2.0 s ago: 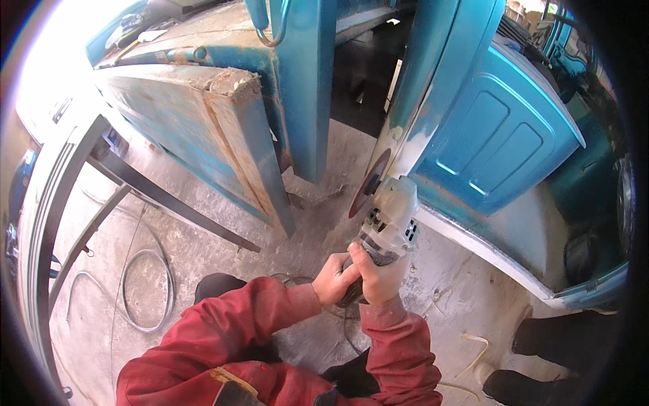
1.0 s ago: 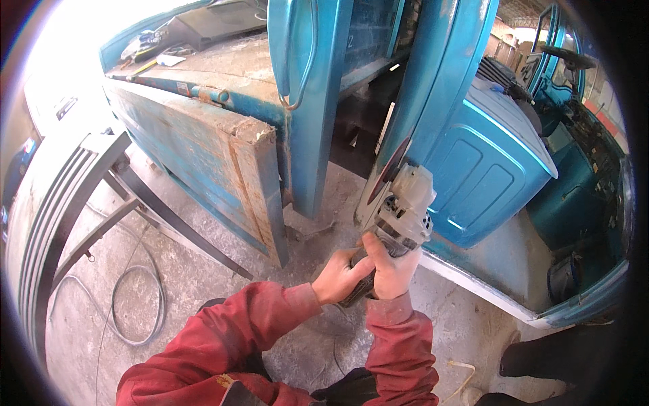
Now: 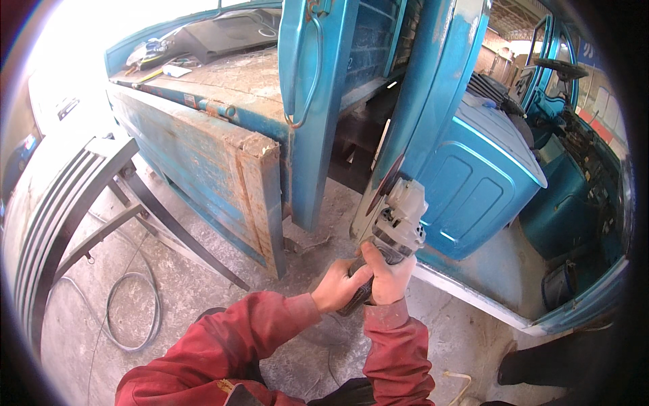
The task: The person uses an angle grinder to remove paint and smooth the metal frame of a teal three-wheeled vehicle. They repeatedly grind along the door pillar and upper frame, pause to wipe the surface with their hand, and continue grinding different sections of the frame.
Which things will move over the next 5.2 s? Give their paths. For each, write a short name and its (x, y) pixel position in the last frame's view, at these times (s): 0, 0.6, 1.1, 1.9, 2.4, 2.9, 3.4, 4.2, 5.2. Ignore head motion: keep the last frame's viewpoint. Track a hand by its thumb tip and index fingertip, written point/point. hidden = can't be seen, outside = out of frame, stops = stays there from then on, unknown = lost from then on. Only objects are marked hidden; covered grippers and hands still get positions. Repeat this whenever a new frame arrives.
gray angle grinder with reddish disc: (392, 232) (381, 254) (365, 278) (354, 292) (353, 291) (355, 290) (355, 289) (358, 286) (360, 282)
left hand: (370, 267)/(364, 274) (362, 288)/(360, 291) (348, 308)/(349, 315) (339, 314)/(340, 322) (338, 312)/(339, 320) (340, 310)/(338, 321) (342, 310)/(340, 319) stops
right hand: (365, 247)/(380, 227) (357, 268)/(369, 253) (343, 291)/(350, 281) (336, 297)/(344, 290) (339, 295)/(344, 289) (338, 294)/(343, 288) (338, 293)/(343, 288) (340, 291)/(346, 284) (340, 288)/(348, 281)

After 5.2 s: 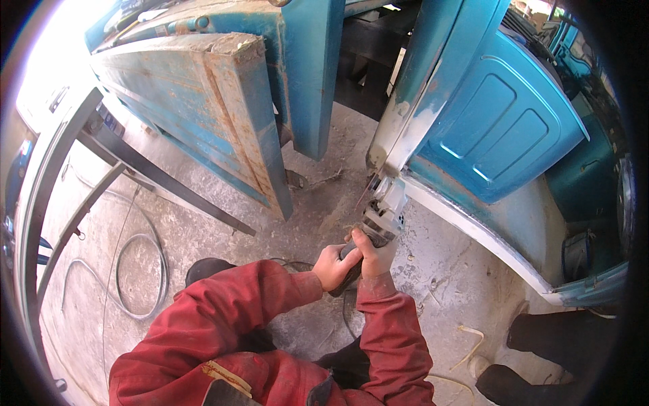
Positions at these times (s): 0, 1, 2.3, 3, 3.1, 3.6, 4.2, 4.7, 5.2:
gray angle grinder with reddish disc: (379, 223) (383, 218) (389, 210) (393, 204) (393, 204) (396, 200) (398, 195) (400, 191) (404, 186)
left hand: (357, 251)/(355, 261) (360, 246)/(359, 254) (368, 240)/(363, 248) (372, 237)/(366, 245) (372, 235)/(366, 245) (373, 234)/(366, 245) (375, 232)/(371, 241) (375, 228)/(369, 240) (378, 223)/(370, 238)
right hand: (356, 230)/(365, 222) (356, 227)/(365, 216) (364, 217)/(375, 205) (367, 214)/(379, 200) (368, 213)/(379, 200) (370, 210)/(381, 199) (371, 207)/(380, 195) (373, 204)/(382, 191) (374, 200)/(384, 186)

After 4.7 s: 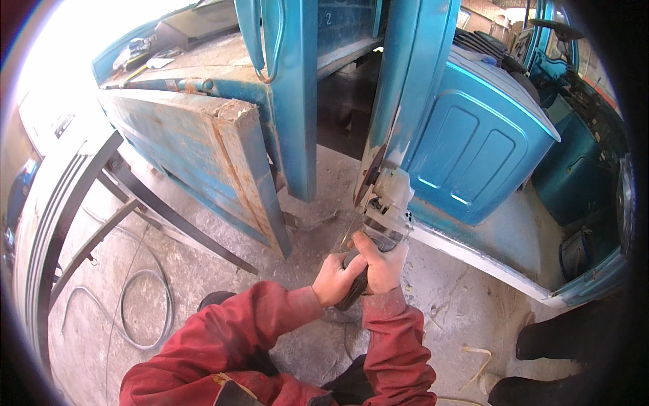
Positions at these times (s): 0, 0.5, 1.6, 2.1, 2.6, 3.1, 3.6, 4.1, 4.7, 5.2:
gray angle grinder with reddish disc: (382, 223) (385, 218) (388, 204) (391, 191) (398, 224) (391, 333) (384, 356) (382, 357) (405, 331) (439, 362)
left hand: (363, 258)/(360, 270) (364, 253)/(360, 268) (368, 243)/(368, 253) (373, 231)/(373, 244) (372, 262)/(369, 269) (331, 374)/(365, 328) (331, 382)/(365, 373) (320, 389)/(359, 383) (326, 377)/(370, 359) outside/(403, 396)
right hand: (357, 237)/(365, 225) (357, 233)/(366, 220) (364, 217)/(373, 205) (366, 204)/(374, 196) (370, 237)/(381, 224) (390, 318)/(387, 320) (386, 349)/(383, 351) (380, 353)/(376, 353) (388, 320)/(384, 323) (425, 340)/(419, 345)

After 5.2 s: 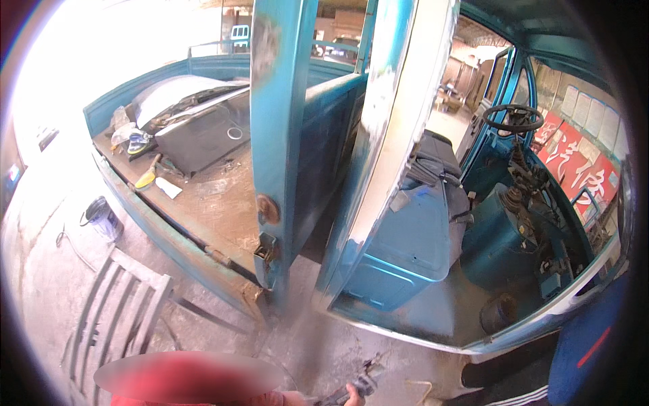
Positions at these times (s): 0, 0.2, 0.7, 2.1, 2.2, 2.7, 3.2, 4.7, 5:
gray angle grinder with reddish disc: (355, 388) (360, 397) outside (389, 371) (394, 373) (434, 377) (413, 397) (331, 372) (332, 353)
left hand: outside/(335, 402) outside outside outside outside outside outside outside (308, 403)/(298, 367)
right hand: (348, 377)/(347, 379) (356, 390)/(355, 391) (360, 402)/(358, 394) (356, 384)/(353, 375) (363, 385)/(358, 375) (416, 387)/(410, 378) (405, 405)/(400, 388) (317, 376)/(318, 370) (316, 360)/(320, 351)

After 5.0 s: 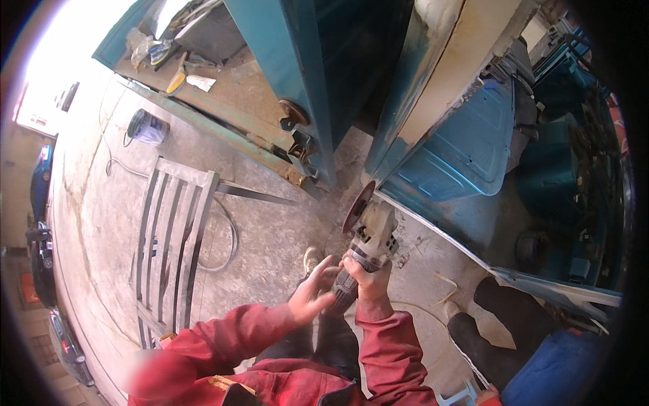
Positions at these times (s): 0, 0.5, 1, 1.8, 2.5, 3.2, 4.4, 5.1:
gray angle grinder with reddish disc: (366, 252) (374, 225) (385, 210) (387, 207) (388, 207) (388, 207) (392, 202) (395, 200)
left hand: (336, 300)/(334, 259) (356, 238)/(363, 252) (368, 226)/(373, 237) (369, 224)/(373, 235) (370, 226)/(373, 232) (370, 225)/(372, 235) (373, 221)/(375, 231) (374, 219)/(379, 229)
right hand: (349, 257)/(355, 247) (351, 234)/(362, 217) (365, 211)/(373, 204) (365, 212)/(376, 197) (365, 212)/(374, 198) (365, 212)/(377, 197) (368, 208)/(382, 192) (370, 208)/(384, 189)

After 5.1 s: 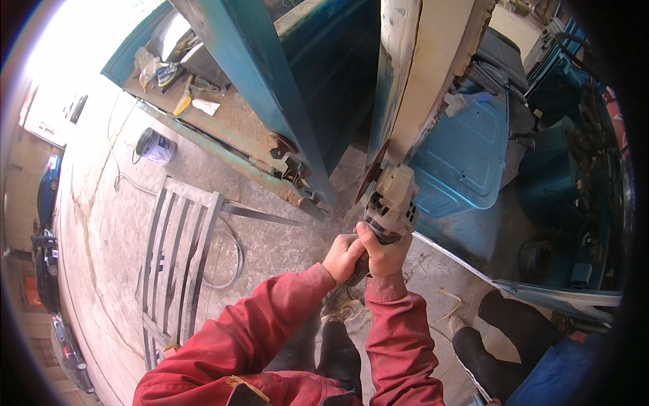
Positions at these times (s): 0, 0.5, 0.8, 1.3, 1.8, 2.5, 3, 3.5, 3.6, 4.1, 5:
gray angle grinder with reddish disc: (385, 218) (387, 216) (388, 215) (389, 214) (391, 211) (395, 207) (397, 205) (399, 202) (400, 201) (401, 199) (407, 192)
left hand: (367, 237)/(373, 246) (368, 237)/(375, 246) (369, 236)/(377, 246) (372, 234)/(378, 243) (372, 234)/(378, 242) (373, 231)/(381, 242) (375, 230)/(384, 240) (375, 228)/(384, 241) (376, 226)/(384, 240) (377, 225)/(386, 240) (379, 220)/(389, 236)
right hand: (359, 226)/(373, 209) (360, 226)/(376, 207) (362, 224)/(378, 204) (364, 223)/(379, 203) (365, 221)/(382, 199) (364, 221)/(381, 198) (366, 219)/(382, 196) (367, 217)/(385, 191) (367, 216)/(385, 191) (369, 214)/(383, 191) (371, 209)/(388, 181)

